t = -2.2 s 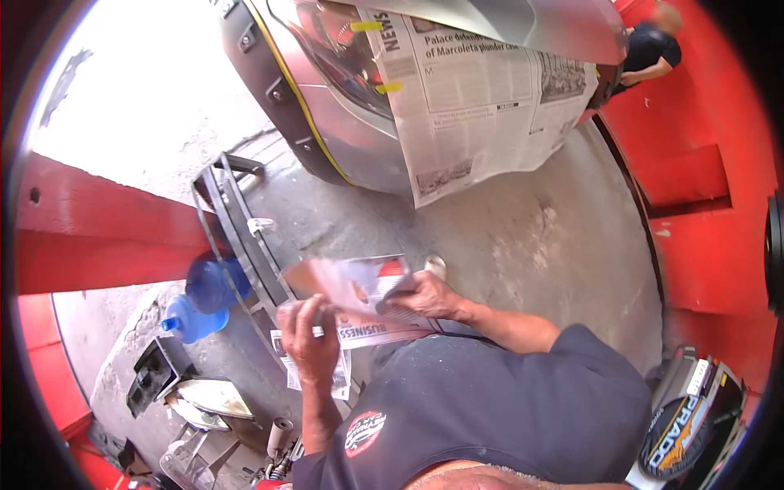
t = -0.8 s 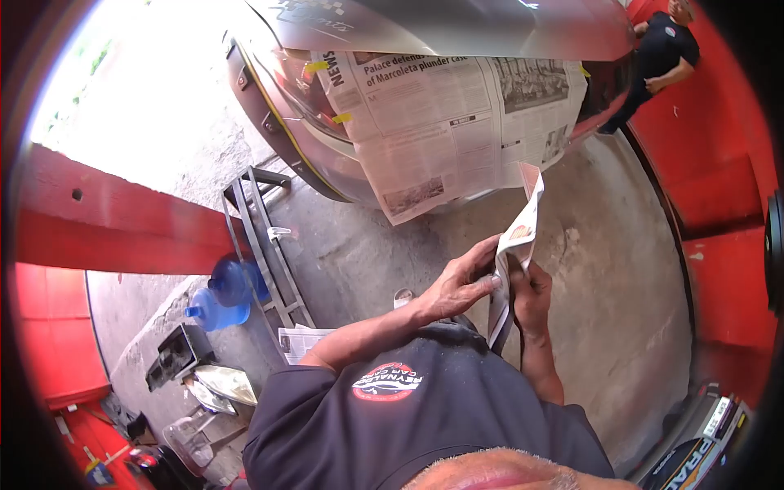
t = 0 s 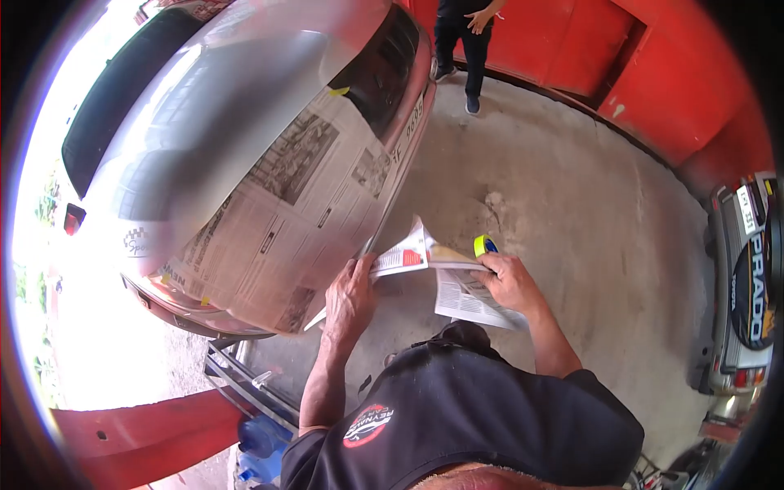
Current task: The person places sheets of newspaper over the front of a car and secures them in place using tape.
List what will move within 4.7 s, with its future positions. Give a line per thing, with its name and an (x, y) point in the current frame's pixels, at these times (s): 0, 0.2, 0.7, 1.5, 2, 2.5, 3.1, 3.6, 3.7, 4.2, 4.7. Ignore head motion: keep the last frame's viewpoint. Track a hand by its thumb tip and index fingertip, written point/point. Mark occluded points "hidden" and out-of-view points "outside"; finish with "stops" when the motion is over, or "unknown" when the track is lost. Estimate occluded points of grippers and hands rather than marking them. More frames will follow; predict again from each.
newspaper sheet with sports page: (416, 263) (456, 245) (502, 234) (484, 79) (442, 79) (457, 50) (499, 44) (476, 56) (470, 64) (453, 89) (443, 97)
roll of yellow masking tape: (485, 247) (524, 222) (538, 188) (488, 98) hidden hidden hidden hidden hidden hidden hidden
left hand: (367, 276)/(372, 258) (416, 254)/(422, 235) (491, 219)/(493, 195) (449, 108)/(443, 108) (411, 102)/(405, 96) (438, 74)/(419, 59) (528, 58)/(518, 55) (466, 75)/(459, 71) (442, 92)/(433, 87) (387, 139)/(378, 143) (383, 182)/(376, 179)
right hand: (475, 276)/(473, 266) (519, 248)/(517, 241) (545, 211)/(539, 210) (472, 111)/(474, 97) (486, 83)/(477, 78) (499, 58)/(498, 53) (523, 69)/(522, 72) (517, 52)/(511, 56) (514, 46)/(508, 51) (491, 48)/(489, 53) (466, 35)/(462, 35)

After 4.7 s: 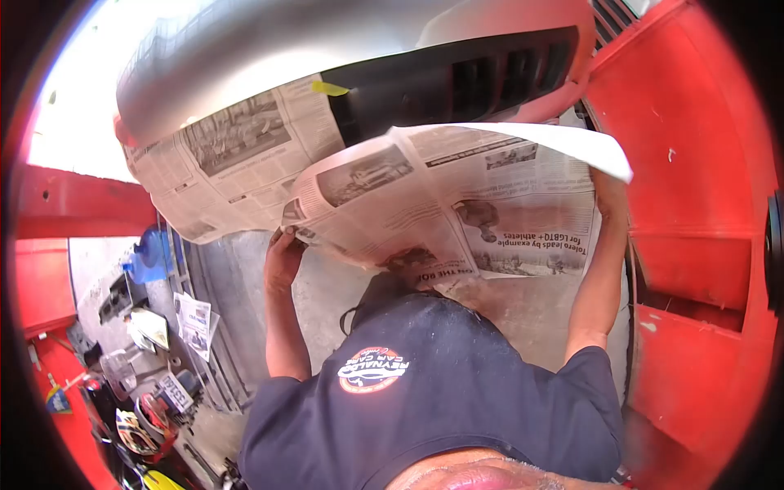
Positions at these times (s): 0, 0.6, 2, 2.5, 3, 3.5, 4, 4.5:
newspaper sheet with sports page: (447, 202) (482, 190) (482, 181) (455, 146) (469, 146) (485, 126) (496, 112) (457, 112)
roll of yellow masking tape: hidden (527, 92) (580, 124) hidden hidden hidden hidden hidden
left hand: (293, 227)/(299, 212) (371, 242)/(340, 216) (297, 120)/(294, 123) (274, 125)/(272, 127) (274, 140)/(263, 133) (283, 134)/(273, 132) (274, 132)/(267, 138) (269, 131)/(261, 139)
right hand: (588, 158)/(586, 151) (525, 124)/(526, 119) (575, 138)/(572, 136) (560, 67)/(556, 69) (566, 67)/(565, 69) (569, 67)/(573, 71) (577, 88)/(572, 85) (568, 67)/(570, 66)

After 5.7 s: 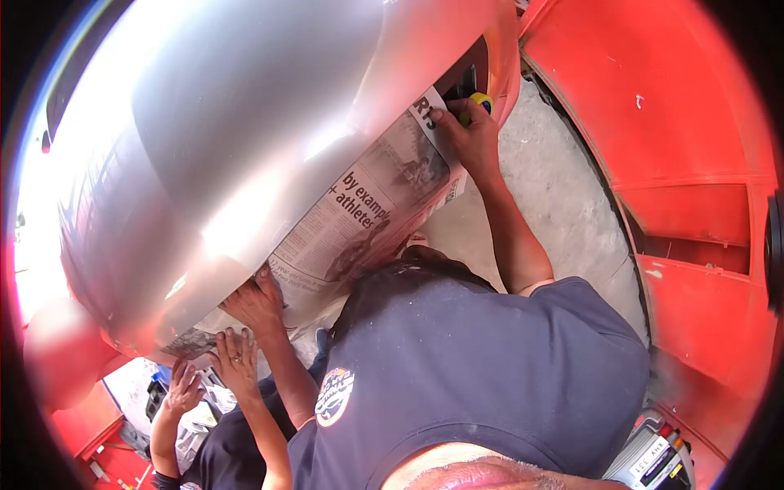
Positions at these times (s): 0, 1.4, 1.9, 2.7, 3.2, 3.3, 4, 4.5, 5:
newspaper sheet with sports page: (355, 214) (358, 153) stops
roll of yellow masking tape: (478, 104) (366, 110) (341, 110) (329, 123) (348, 135) (358, 132) (358, 109) (432, 177) (417, 175)
left hand: (262, 262)/(226, 254) (373, 173)/(374, 141) (360, 165)/(351, 135) (354, 176)/(354, 137) (369, 183)/(377, 146) (372, 181)/(378, 146) (389, 142)/(386, 122) (441, 151)/(418, 138) (424, 145)/(398, 128)
right hand: (436, 111)/(447, 109) (386, 159)/(389, 52) (384, 135)/(371, 97) (381, 146)/(382, 121) (405, 140)/(402, 109) (415, 137)/(418, 107) (414, 116)/(422, 106) (435, 77)/(439, 69) (422, 74)/(440, 66)

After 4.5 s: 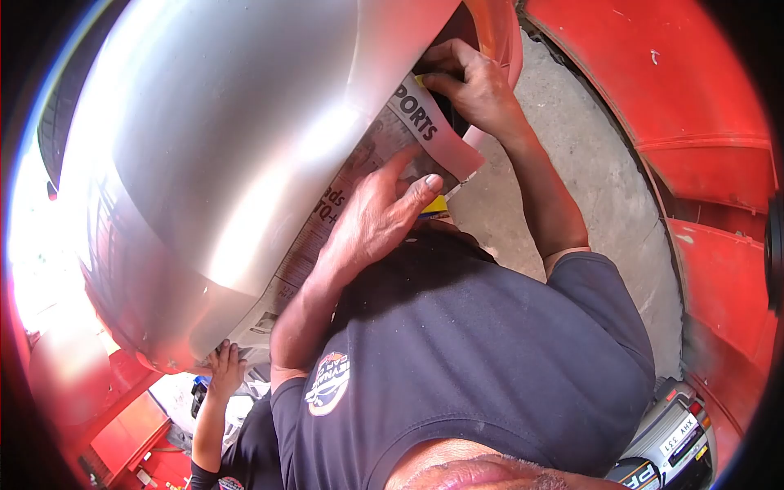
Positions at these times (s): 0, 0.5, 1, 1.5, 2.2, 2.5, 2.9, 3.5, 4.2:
roll of yellow masking tape: (434, 203) (418, 198) (397, 212) (349, 189) (344, 201) (348, 198) (344, 201) stops
left hand: (440, 177)/(415, 153) (421, 166)/(393, 140) (394, 222)/(399, 196) (384, 227)/(363, 220) (384, 237)/(380, 233) (378, 241)/(379, 230) (380, 245)/(379, 235) (385, 245)/(382, 237) (377, 256)/(377, 240)
right hand: (425, 75)/(429, 63) (411, 70)/(431, 56) (424, 144)/(429, 118) (387, 213)/(401, 189) (403, 204)/(386, 177) (400, 197)/(396, 178) (408, 206)/(390, 163) (410, 193)/(392, 161) (403, 199)/(381, 164)

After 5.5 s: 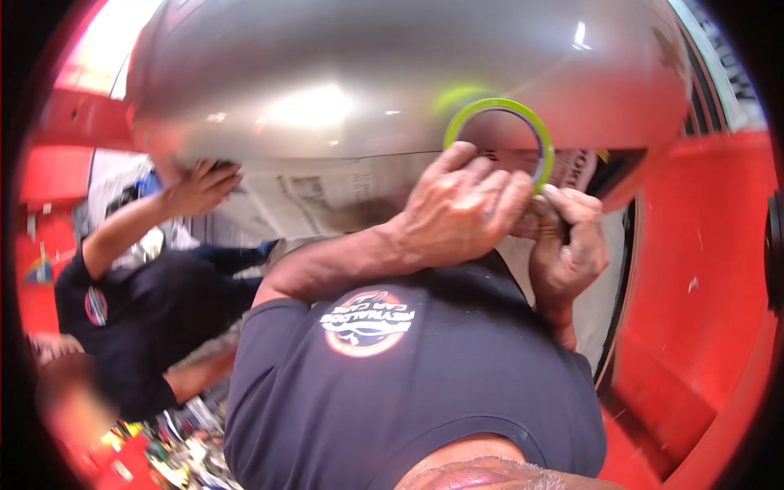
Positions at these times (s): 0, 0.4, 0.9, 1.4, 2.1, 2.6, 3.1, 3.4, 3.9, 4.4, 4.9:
roll of yellow masking tape: (499, 147) (251, 198) (239, 198) (242, 198) (243, 201) (235, 199) (249, 254) (310, 287) (427, 324) (468, 330) (472, 326)
piece of yellow tape: hidden (452, 170) (234, 189) (225, 175) (225, 171) (231, 163) stops
left hand: (509, 202)/(512, 178) (296, 196)/(266, 192) (276, 187)/(242, 184) (279, 201)/(241, 186) (272, 213)/(247, 194) (259, 214)/(233, 193) (268, 277)/(259, 258) (323, 308)/(323, 290) (430, 341)/(432, 329) (466, 345)/(468, 332) (472, 346)/(473, 330)
right hand: (538, 198)/(549, 189) (454, 169)/(456, 160) (233, 188)/(227, 181) (219, 180)/(220, 167) (219, 179)/(227, 170) (226, 178)/(230, 173) (258, 266)/(246, 251) (325, 301)/(325, 292) (446, 338)/(450, 326) (483, 336)/(489, 322) (490, 333)/(493, 318)

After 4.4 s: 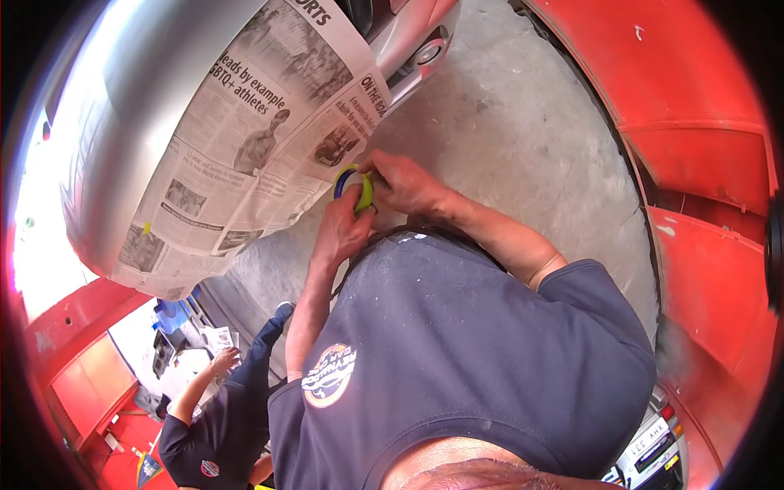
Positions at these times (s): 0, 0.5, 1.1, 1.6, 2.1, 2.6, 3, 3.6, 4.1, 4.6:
roll of yellow masking tape: (354, 191) (355, 184) (312, 207) (320, 200) (344, 181) (338, 190) (336, 185) (328, 134) (317, 174) (309, 238)
left hand: (370, 207)/(365, 195) (373, 202)/(368, 189) (334, 210)/(326, 200) (337, 214)/(333, 203) (356, 199)/(353, 188) (361, 208)/(354, 191) (353, 202)/(347, 193) (358, 146)/(350, 140) (338, 181)/(331, 184) (324, 237)/(321, 244)
right hand: (370, 184)/(362, 168) (379, 178)/(367, 162) (353, 188)/(347, 174) (339, 192)/(325, 173) (370, 168)/(360, 141) (366, 181)/(356, 159) (359, 177)/(353, 161) (369, 125)/(365, 117) (370, 59)/(372, 50) (360, 51)/(367, 46)

